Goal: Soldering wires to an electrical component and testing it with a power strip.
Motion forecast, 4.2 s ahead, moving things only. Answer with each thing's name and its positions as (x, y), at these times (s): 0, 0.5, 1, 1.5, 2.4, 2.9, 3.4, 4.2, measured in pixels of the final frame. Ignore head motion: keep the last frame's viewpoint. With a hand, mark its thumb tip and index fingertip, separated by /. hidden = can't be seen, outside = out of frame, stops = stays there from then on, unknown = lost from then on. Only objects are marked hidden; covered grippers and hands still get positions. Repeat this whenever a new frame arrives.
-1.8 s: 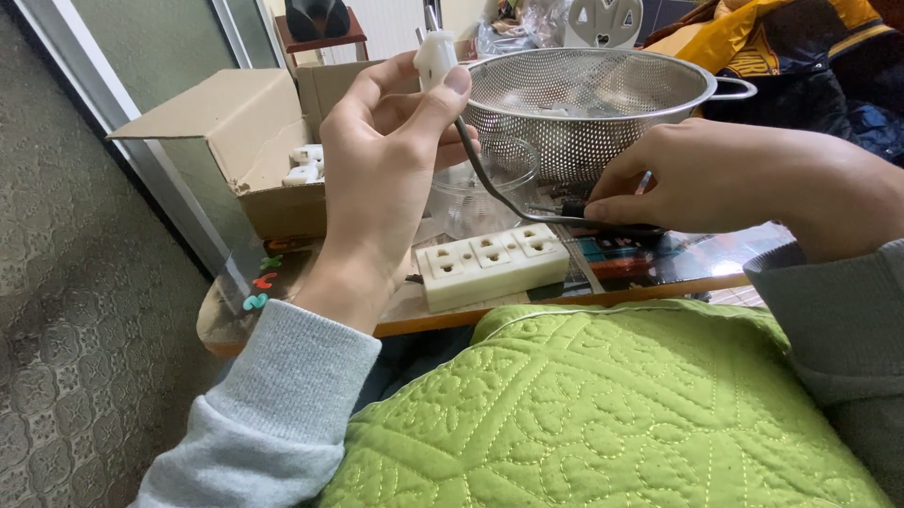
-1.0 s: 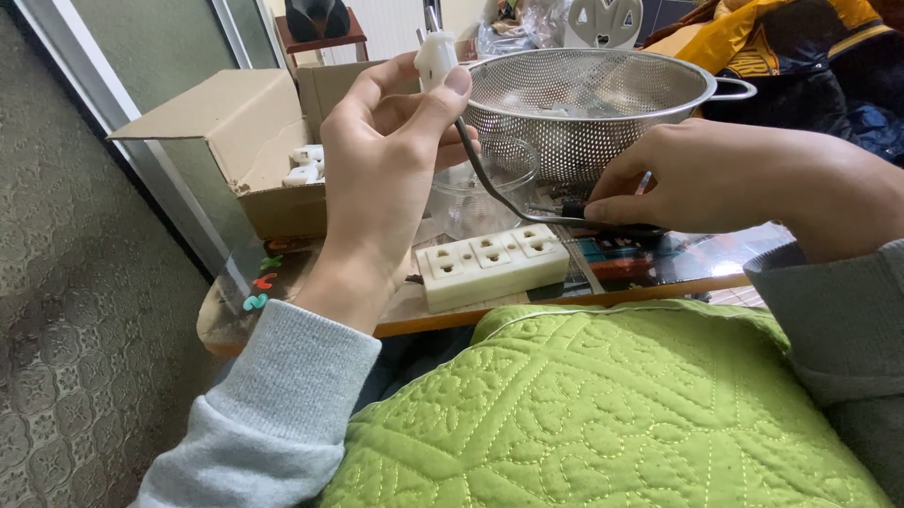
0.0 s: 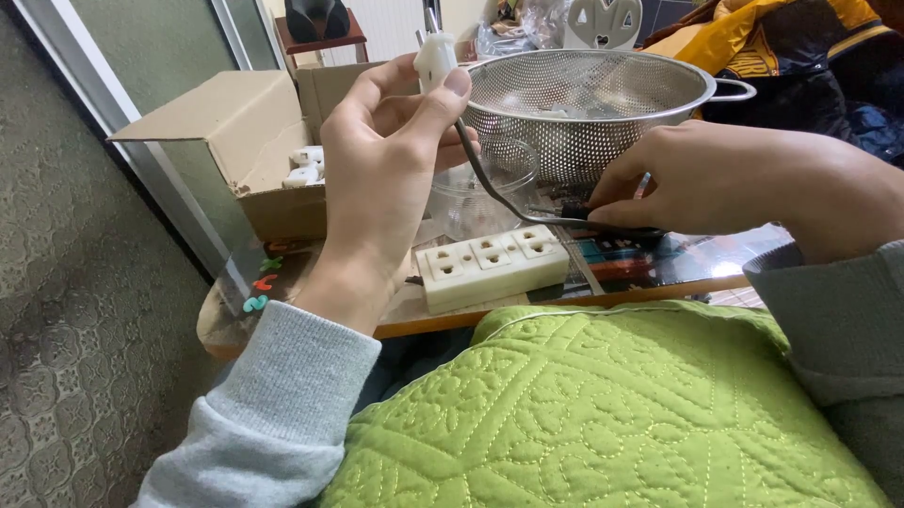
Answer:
white plug with black cord: (436, 62) (436, 61) (435, 60) (436, 61) (393, 47) (502, 66) (514, 66) (509, 199)
left hand: (457, 87)/(437, 58) (457, 88)/(436, 58) (457, 87)/(435, 58) (459, 87)/(435, 58) (428, 62)/(389, 38) (468, 58)/(476, 129) (466, 118)/(480, 165) (476, 315)/(449, 249)
right hand: (603, 218)/(605, 219) (602, 216)/(606, 219) (601, 215)/(605, 217) (602, 216)/(606, 219) (565, 211)/(552, 231) (487, 117)/(491, 104) (516, 88)/(491, 74) (516, 220)/(511, 167)

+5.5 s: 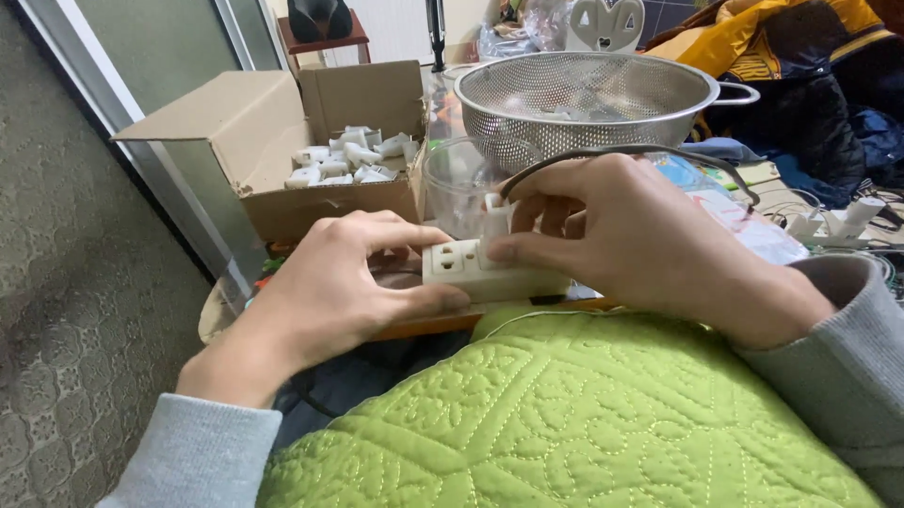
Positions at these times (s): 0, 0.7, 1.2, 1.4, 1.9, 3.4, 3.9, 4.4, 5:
right hand: (500, 258)/(517, 239) (526, 273)/(532, 239) (526, 284)/(526, 243) stops

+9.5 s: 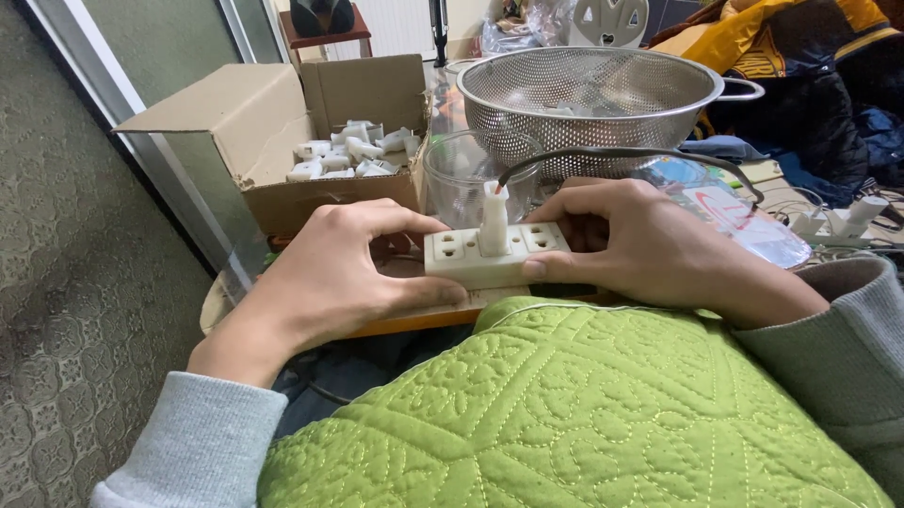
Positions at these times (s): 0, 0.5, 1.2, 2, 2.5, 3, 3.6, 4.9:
left hand: (468, 311)/(443, 231) (469, 312)/(442, 232) (467, 311)/(443, 231) (469, 311)/(443, 231) (472, 315)/(448, 236) (308, 341)/(350, 271) (236, 400)/(225, 422) (217, 384)/(226, 398)
right hand: (530, 272)/(531, 234) (532, 274)/(532, 237) (529, 273)/(533, 238) (532, 274)/(532, 237) (532, 279)/(535, 243) (531, 279)/(538, 239) (522, 279)/(523, 225) (514, 283)/(530, 247)

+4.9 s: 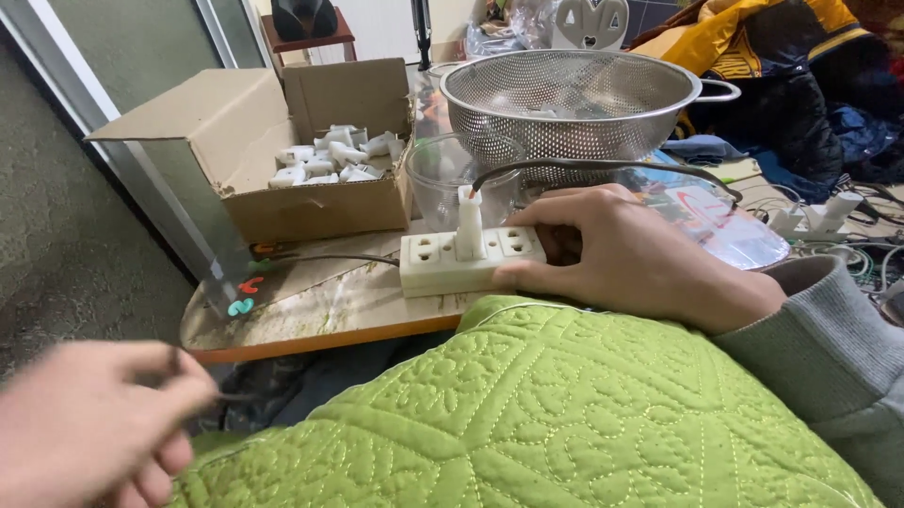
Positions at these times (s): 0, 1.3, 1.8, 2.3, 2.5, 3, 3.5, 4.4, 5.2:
left hand: (201, 394)/(210, 408) (34, 60)/(79, 56) unknown
right hand: (501, 285)/(516, 249) (513, 269)/(521, 247) (536, 258)/(512, 232) (513, 271)/(514, 238) (516, 269)/(513, 236) (516, 267)/(507, 228) (523, 257)/(514, 226) stops

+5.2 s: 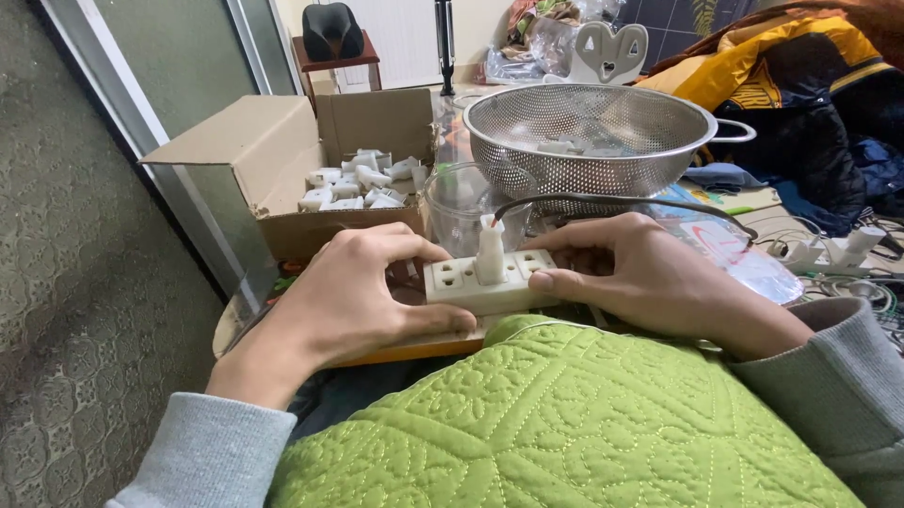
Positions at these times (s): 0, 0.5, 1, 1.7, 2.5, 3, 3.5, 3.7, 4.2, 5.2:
right hand: (543, 284)/(530, 255) (541, 283)/(529, 254) (542, 285)/(534, 254) (543, 286)/(533, 255) (541, 286)/(536, 254) (544, 285)/(532, 256) (541, 287)/(534, 255) (541, 286)/(535, 255) (542, 285)/(534, 254) (537, 247)/(550, 247)

